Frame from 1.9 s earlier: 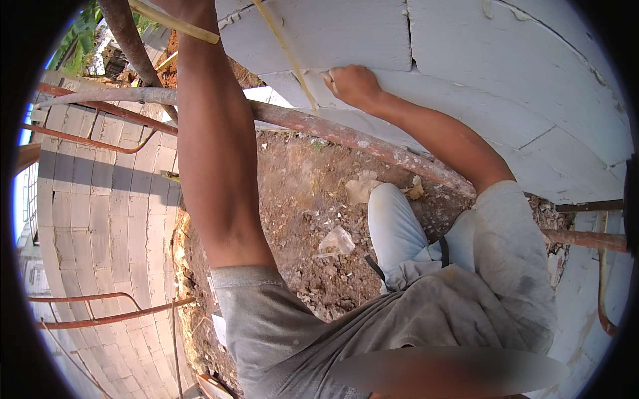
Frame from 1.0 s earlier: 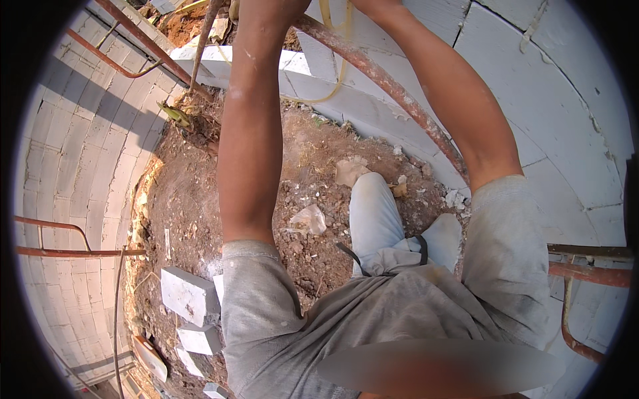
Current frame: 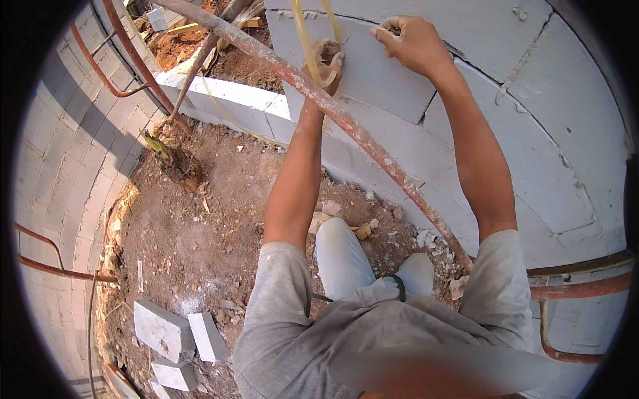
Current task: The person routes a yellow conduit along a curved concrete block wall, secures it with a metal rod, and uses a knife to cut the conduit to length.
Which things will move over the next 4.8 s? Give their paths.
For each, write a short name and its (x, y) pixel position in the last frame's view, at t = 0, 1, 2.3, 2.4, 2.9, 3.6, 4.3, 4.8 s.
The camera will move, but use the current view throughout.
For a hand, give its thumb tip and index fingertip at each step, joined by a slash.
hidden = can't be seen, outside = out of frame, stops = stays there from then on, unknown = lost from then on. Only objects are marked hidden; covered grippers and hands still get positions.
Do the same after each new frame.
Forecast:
yellow translucent flexible tube: (333, 25) (338, 66) (337, 80) (337, 79) (333, 81) (325, 69) (324, 68) hidden
thin dark metal nail: hidden hidden hidden hidden (370, 124) (333, 85) hidden hidden
left hand: (343, 53)/(336, 47) (332, 50)/(343, 22) (329, 76)/(334, 28) (332, 78)/(335, 29) (326, 81)/(328, 25) (317, 84)/(317, 23) (314, 84)/(318, 22) unknown
right hand: (369, 30)/(381, 30) outside outside outside (362, 118)/(361, 112) (341, 96)/(323, 98) (336, 94)/(319, 99) (337, 102)/(324, 111)

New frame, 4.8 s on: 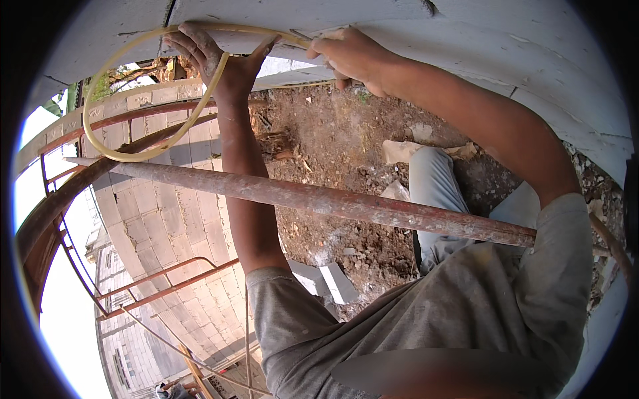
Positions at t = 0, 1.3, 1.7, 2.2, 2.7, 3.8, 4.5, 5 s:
right hand: (309, 49)/(312, 62) (297, 48)/(299, 62) (298, 46)/(302, 60) (294, 43)/(296, 59) (292, 44)/(297, 60) (314, 47)/(320, 60) stops

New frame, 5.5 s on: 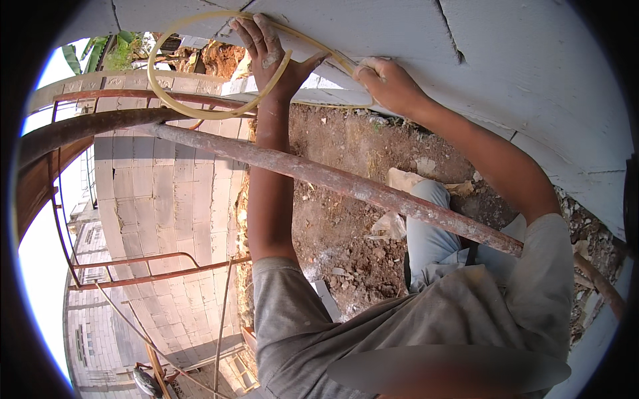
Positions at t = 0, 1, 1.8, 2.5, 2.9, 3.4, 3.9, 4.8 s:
yellow translucent flexible tube: (321, 47) (320, 39) (319, 40) (323, 43) (322, 42) (321, 41) (322, 40) (310, 39)
left hand: (329, 59)/(258, 16) (333, 49)/(272, 7) (327, 48)/(272, 7) (330, 48)/(273, 6) (330, 48)/(272, 7) (331, 48)/(273, 7) (329, 49)/(272, 7) (321, 54)/(259, 13)
right hand: (355, 72)/(354, 78) (311, 163)/(287, 117) (310, 168)/(283, 118) stops

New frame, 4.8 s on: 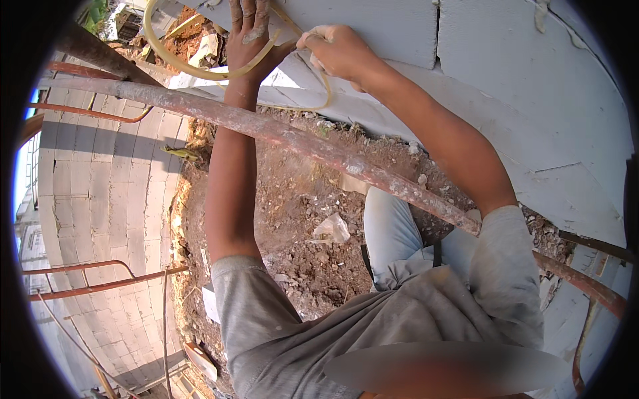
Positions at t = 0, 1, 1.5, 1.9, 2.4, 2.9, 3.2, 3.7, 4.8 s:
yellow translucent flexible tube: (292, 25) (295, 32) (298, 36) (302, 38) stops
right hand: (302, 39)/(300, 47) (308, 49)/(311, 53) (319, 62)/(326, 68) (328, 72)/(334, 76) (325, 69)/(330, 72) (323, 70)/(328, 72) stops

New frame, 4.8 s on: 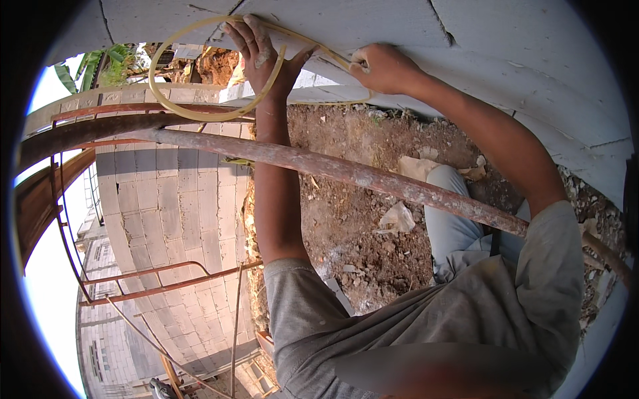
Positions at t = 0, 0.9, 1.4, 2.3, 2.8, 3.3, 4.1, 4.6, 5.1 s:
yellow translucent flexible tube: (318, 46) (277, 39) (348, 18) (346, 150) (304, 144) (341, 70) (353, 56) (373, 49) (352, 32)
left hand: (321, 53)/(246, 17) (324, 37)/(269, 6) (349, 71)/(345, 65) (399, 168)/(405, 178) (355, 128)/(332, 113) (297, 1)/outside (352, 38)/(332, 33) (379, 53)/(355, 39) (380, 41)/(363, 33)
right hand: (350, 71)/(353, 68) (275, 68)/(276, 47) unknown

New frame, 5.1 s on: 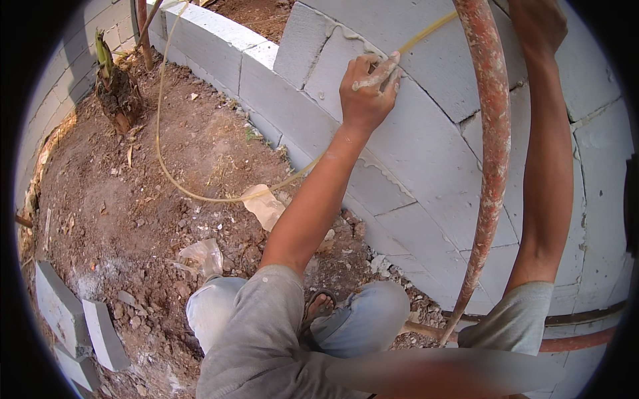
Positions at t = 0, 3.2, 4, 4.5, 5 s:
yellow translucent flexible tube: (404, 48) (369, 99) (377, 78) (382, 95) (379, 96)
thin dark metal nail: hidden hidden (540, 24) (424, 335) (423, 86)
left hand: (389, 74)/(396, 57) (358, 112)/(388, 72) (365, 110)/(380, 92) (370, 106)/(369, 85) (371, 108)/(363, 104)

